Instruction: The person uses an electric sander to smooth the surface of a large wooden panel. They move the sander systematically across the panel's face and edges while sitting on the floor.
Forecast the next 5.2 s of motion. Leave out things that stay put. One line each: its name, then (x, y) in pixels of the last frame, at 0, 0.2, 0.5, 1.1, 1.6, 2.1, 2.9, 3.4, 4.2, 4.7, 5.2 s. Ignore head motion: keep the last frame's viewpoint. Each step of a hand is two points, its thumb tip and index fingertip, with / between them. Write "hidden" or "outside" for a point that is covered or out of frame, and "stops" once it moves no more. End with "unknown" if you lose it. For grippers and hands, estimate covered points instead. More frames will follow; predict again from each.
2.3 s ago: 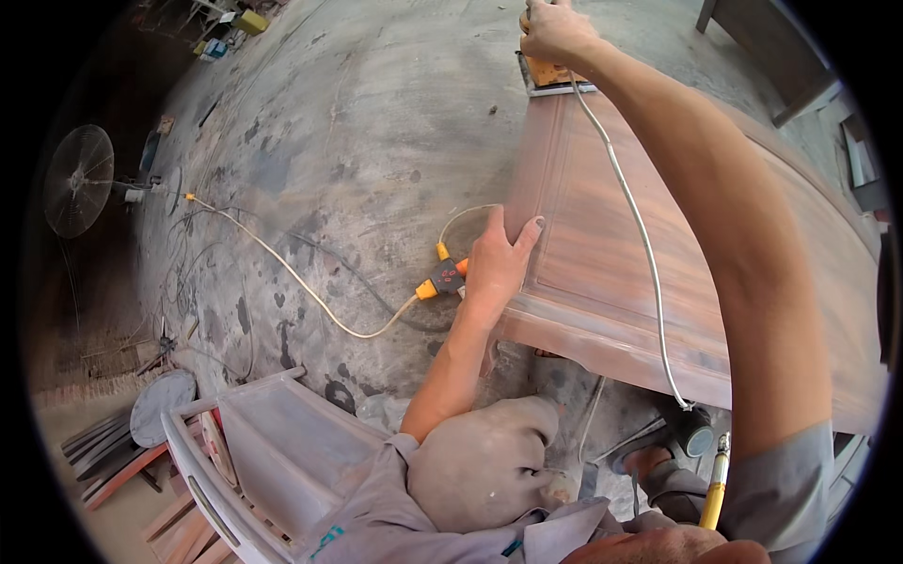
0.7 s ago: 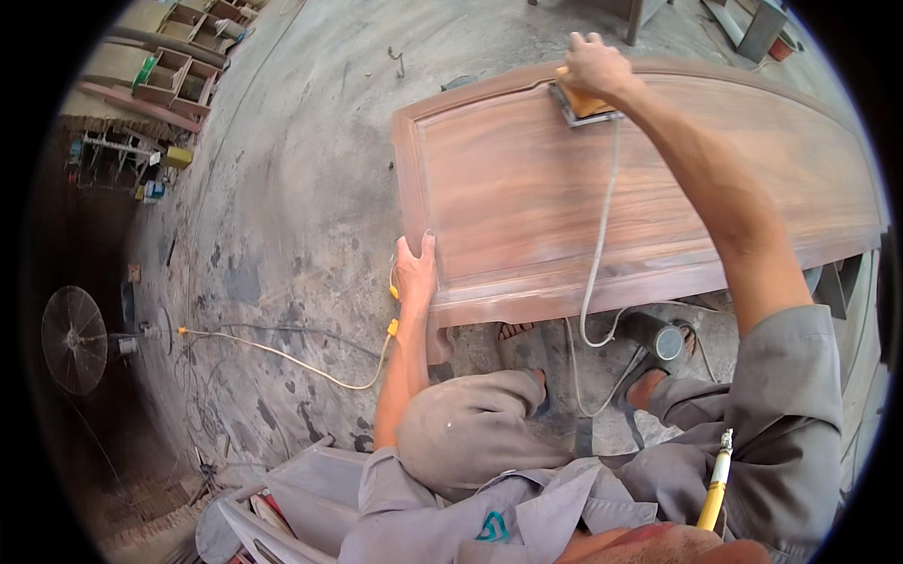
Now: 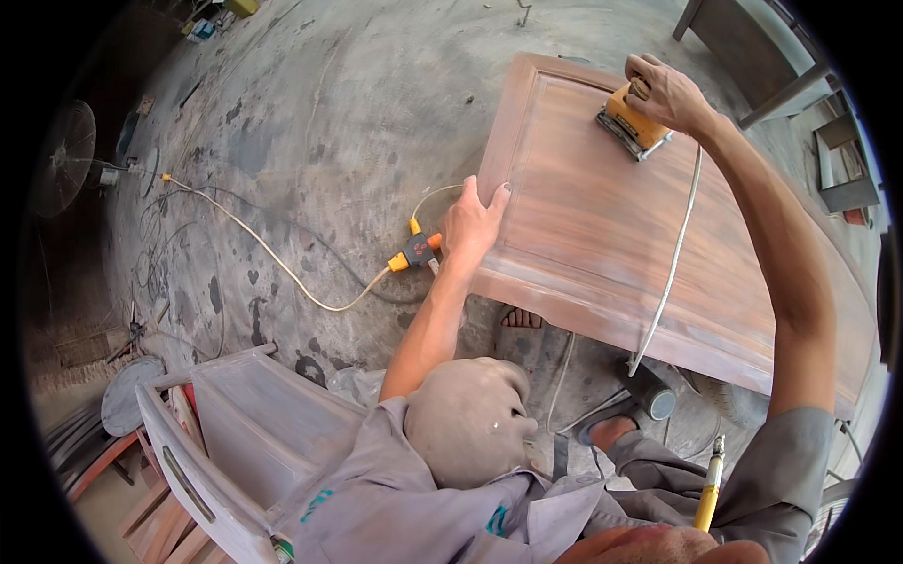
yellow electric sander: (634, 120) (594, 106) (569, 101) (573, 129) (551, 171) (567, 126) (554, 233) (580, 250) (573, 250) (570, 248) (631, 266)
left hand: (508, 188)/(474, 180) (510, 190)/(472, 181) (509, 188)/(478, 182) (495, 183)/(480, 177) (488, 180)/(478, 175) (490, 181)/(481, 176) (452, 178)/(452, 167) (598, 471)/(590, 433) (594, 463)/(575, 437) (584, 446)/(565, 425) (586, 476)/(580, 439)
right hand: (634, 91)/(638, 76) (589, 77)/(592, 62) (558, 71)/(561, 55) (567, 100)/(570, 80) (552, 149)/(550, 125) (561, 98)/(564, 78) (561, 219)/(559, 194) (587, 238)/(584, 213) (586, 241)/(578, 218) (580, 239)/(572, 214) (652, 272)/(647, 250)

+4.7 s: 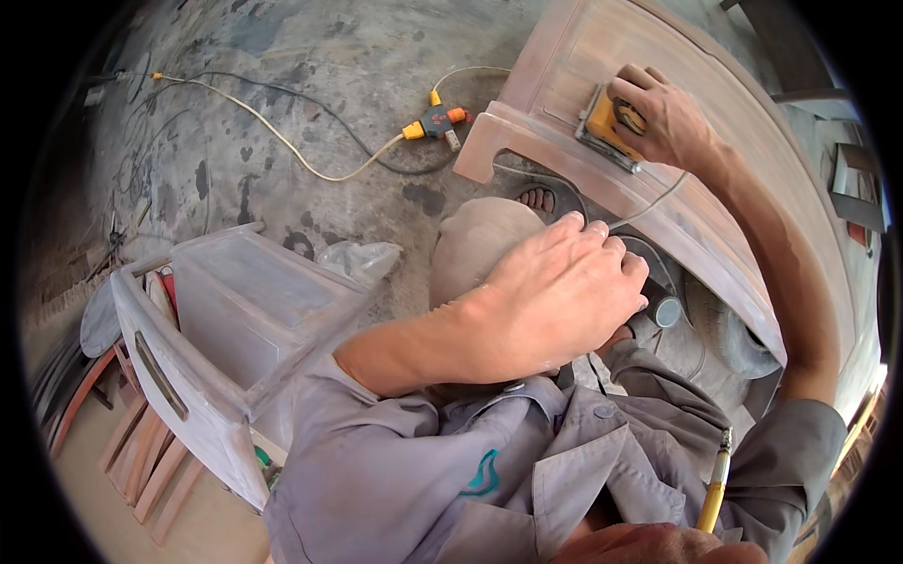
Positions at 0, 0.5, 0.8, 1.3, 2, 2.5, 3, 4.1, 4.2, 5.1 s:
yellow electric sander: (612, 127) (666, 160) (584, 111) (633, 139) (706, 187) (660, 134) (598, 101) (630, 138) (644, 147) (673, 176)
cigarette in yellow holder: (717, 482) (717, 482) (717, 482) (717, 482) (717, 482) (717, 482) (717, 482) (717, 482) (717, 482) (774, 513)
left hand: (629, 304)/(611, 279) (628, 340)/(622, 299) (628, 320)/(613, 287) (626, 341)/(617, 302) (610, 320)/(613, 276) (661, 193)/(652, 127) (628, 85)/(611, 50) (657, 106)/(638, 76) (672, 115)/(654, 85) (703, 148)/(691, 118)
right hand: (623, 121)/(620, 97) (684, 170)/(684, 148) (594, 102)/(590, 79) (648, 144)/(644, 119) (720, 197)/(725, 177) (660, 118)/(680, 101) (636, 383)/(644, 346) (674, 493)/(689, 491) (677, 500)/(691, 500) (729, 550)/(717, 509)

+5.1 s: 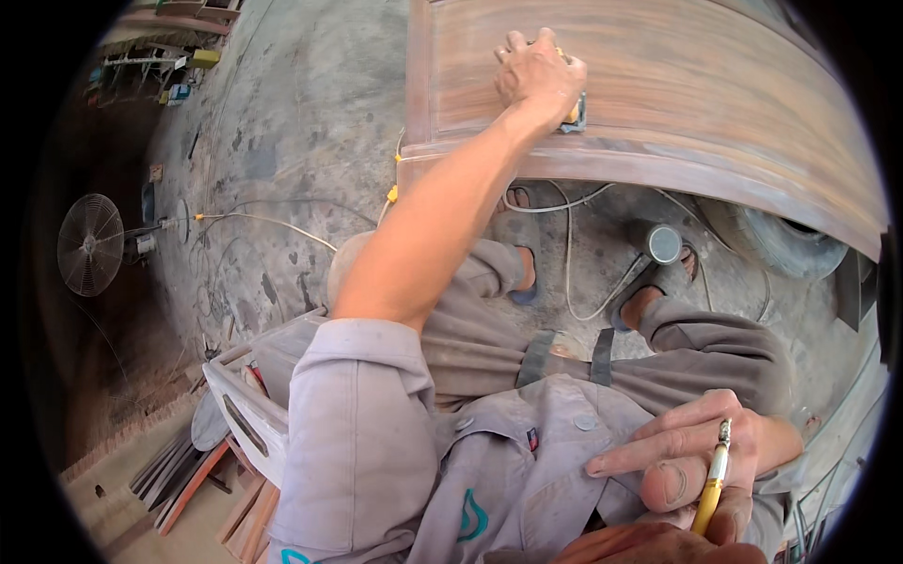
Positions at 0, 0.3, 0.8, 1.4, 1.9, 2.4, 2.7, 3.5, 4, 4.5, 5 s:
yellow electric sander: (570, 109) (582, 112) (450, 110) (476, 104) (483, 88) (460, 91) (467, 89) (457, 95) (588, 108) (514, 102) (515, 98)
cigarette in yellow holder: (714, 479) (838, 302) (827, 171) (817, 170) hidden hidden hidden hidden hidden hidden hidden
left hand: (570, 63)/(547, 47) (593, 64)/(573, 45) (446, 77)/(423, 67) (480, 73)/(474, 54) (492, 85)/(489, 64) (456, 88)/(459, 60) (472, 86)/(475, 66) (465, 87)/(466, 67) (603, 75)/(599, 60) (532, 68)/(523, 55) (525, 71)/(511, 55)
right hand: (721, 549)/(632, 466) (803, 375)/(806, 251) (808, 164)/(824, 157) (798, 162)/(817, 155) (801, 177)/(810, 159) (803, 175)/(809, 156) (806, 181)/(810, 156) (803, 180)/(809, 159) stops

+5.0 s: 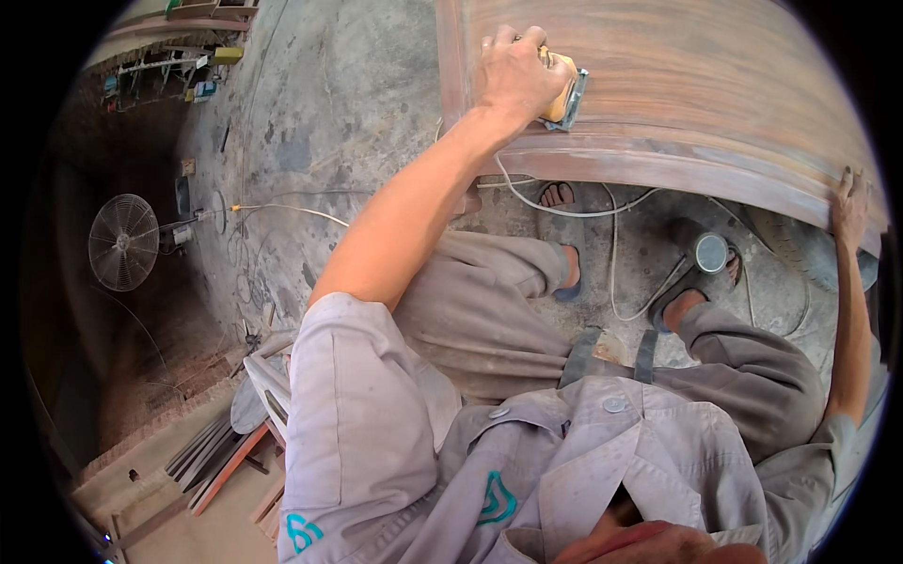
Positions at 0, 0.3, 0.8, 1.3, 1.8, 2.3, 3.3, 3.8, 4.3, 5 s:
yellow electric sander: (560, 93) (642, 113) (502, 98) (463, 33) outside outside outside outside outside (505, 9)
cigarette in yellow holder: hidden hidden (861, 185) (859, 169) stops
left hand: (569, 64)/(553, 46) (641, 64)/(627, 43) (505, 58)/(500, 51) outside outside outside outside outside outside outside

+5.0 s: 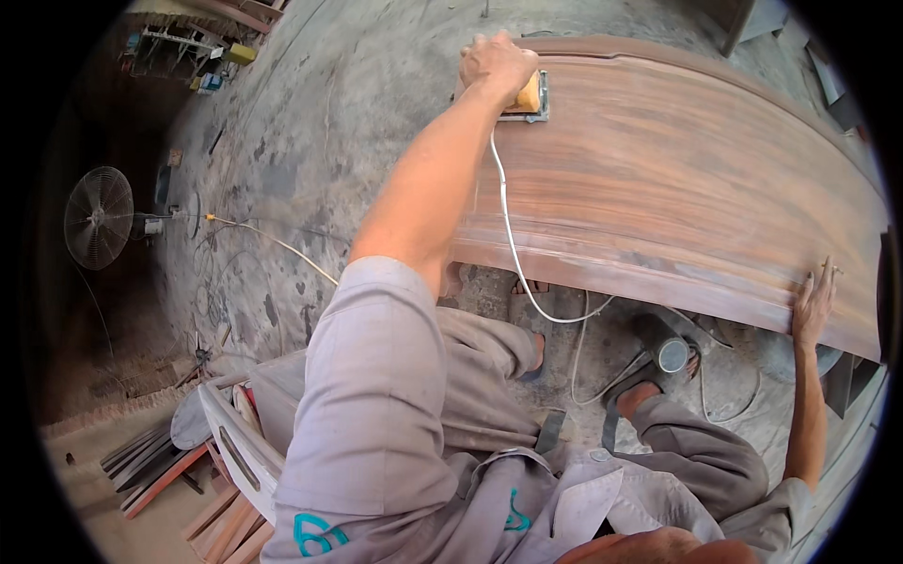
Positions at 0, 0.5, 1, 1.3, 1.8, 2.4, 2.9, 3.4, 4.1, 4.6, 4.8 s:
yellow electric sander: (525, 93) (641, 125) (530, 112) (614, 129) (562, 126) (515, 142) (535, 150) (636, 165) (628, 141) (519, 115) (558, 104)
left hand: (531, 53)/(514, 44) (654, 80)/(636, 62) (536, 72)/(520, 61) (622, 82)/(604, 65) (567, 88)/(549, 71) (519, 107)/(502, 93) (540, 119)/(525, 99) (652, 130)/(640, 105) (636, 104)/(623, 82) (534, 79)/(514, 63) (566, 69)/(549, 53)

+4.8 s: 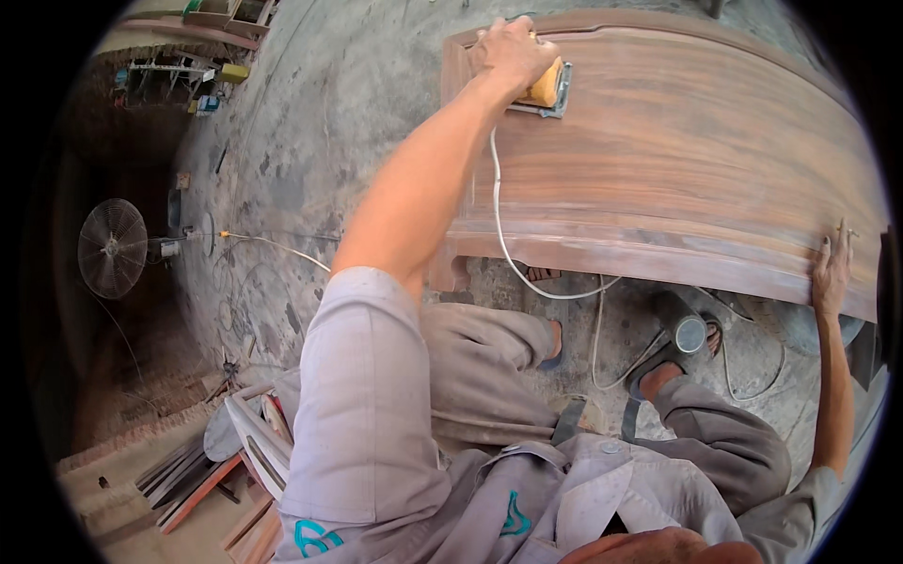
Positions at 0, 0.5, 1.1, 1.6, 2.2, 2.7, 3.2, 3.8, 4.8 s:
yellow electric sander: (543, 85) (481, 70) (599, 8) (644, 6) (453, 29) (438, 77) (433, 138) (446, 182) (446, 183)
left hand: (546, 47)/(527, 34) (485, 32)/(463, 26) outside outside outside (429, 40)/(418, 41) (421, 105)/(408, 100) (436, 157)/(419, 144) (435, 157)/(420, 145)

